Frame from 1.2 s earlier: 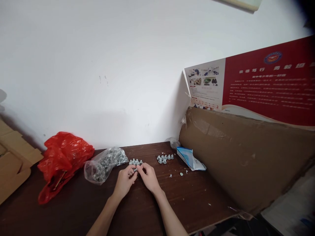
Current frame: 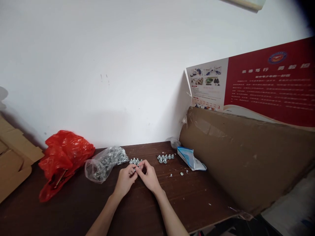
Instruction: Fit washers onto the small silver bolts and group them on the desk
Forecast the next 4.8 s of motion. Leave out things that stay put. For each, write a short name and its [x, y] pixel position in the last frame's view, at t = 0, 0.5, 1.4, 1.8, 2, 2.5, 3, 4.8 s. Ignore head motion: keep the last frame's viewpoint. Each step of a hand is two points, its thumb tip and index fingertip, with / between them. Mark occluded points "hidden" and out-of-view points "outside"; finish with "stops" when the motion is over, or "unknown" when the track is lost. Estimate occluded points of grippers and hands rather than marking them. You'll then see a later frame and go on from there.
right hand: [138, 167]/[139, 167] [138, 167]/[139, 168] [137, 168]/[137, 167] [138, 167]/[139, 168] [138, 169]/[137, 169] [139, 166]/[139, 170] [139, 166]/[139, 167] [145, 193]/[137, 200]

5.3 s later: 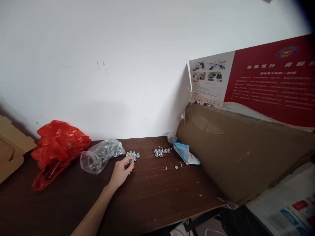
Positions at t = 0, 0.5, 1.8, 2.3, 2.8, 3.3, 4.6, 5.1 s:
left hand: [134, 163]/[135, 160] [134, 165]/[135, 163] [134, 165]/[135, 159] [133, 163]/[135, 159] [133, 163]/[133, 161] [133, 164]/[132, 165] stops

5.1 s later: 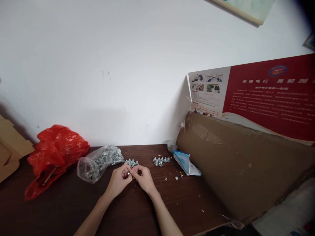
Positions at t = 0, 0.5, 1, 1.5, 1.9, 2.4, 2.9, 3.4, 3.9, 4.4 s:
right hand: [131, 170]/[130, 173] [131, 171]/[132, 170] [132, 170]/[133, 171] [132, 170]/[133, 168] [133, 171]/[133, 169] [134, 168]/[133, 171] [134, 171]/[133, 171] [135, 172]/[135, 170] [134, 169]/[132, 169] [134, 170]/[134, 172]

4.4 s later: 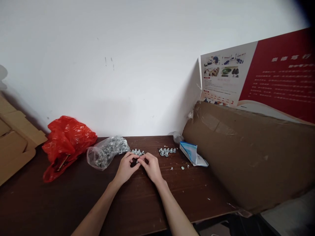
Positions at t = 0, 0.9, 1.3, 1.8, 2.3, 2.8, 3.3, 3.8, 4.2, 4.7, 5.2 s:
small silver bolt with washer: [137, 161] [137, 160] [139, 160] [139, 160] [138, 161] [139, 161] [139, 161] [139, 161] [142, 159] [148, 159] [145, 158]
left hand: [139, 162]/[140, 159] [139, 162]/[140, 160] [138, 160]/[140, 159] [134, 155]/[139, 158] [135, 155]/[141, 157] [136, 156]/[141, 156] [134, 155]/[137, 152] [136, 156]/[140, 156] [133, 153]/[137, 149] [67, 214]/[77, 205] outside/[88, 229]
right hand: [139, 159]/[139, 161] [139, 158]/[140, 163] [140, 157]/[141, 162] [141, 155]/[142, 161] [141, 156]/[142, 161] [141, 156]/[142, 161] [141, 156]/[142, 161] [141, 156]/[142, 161] [144, 154]/[144, 159] [149, 154]/[149, 157] [148, 158]/[145, 155]

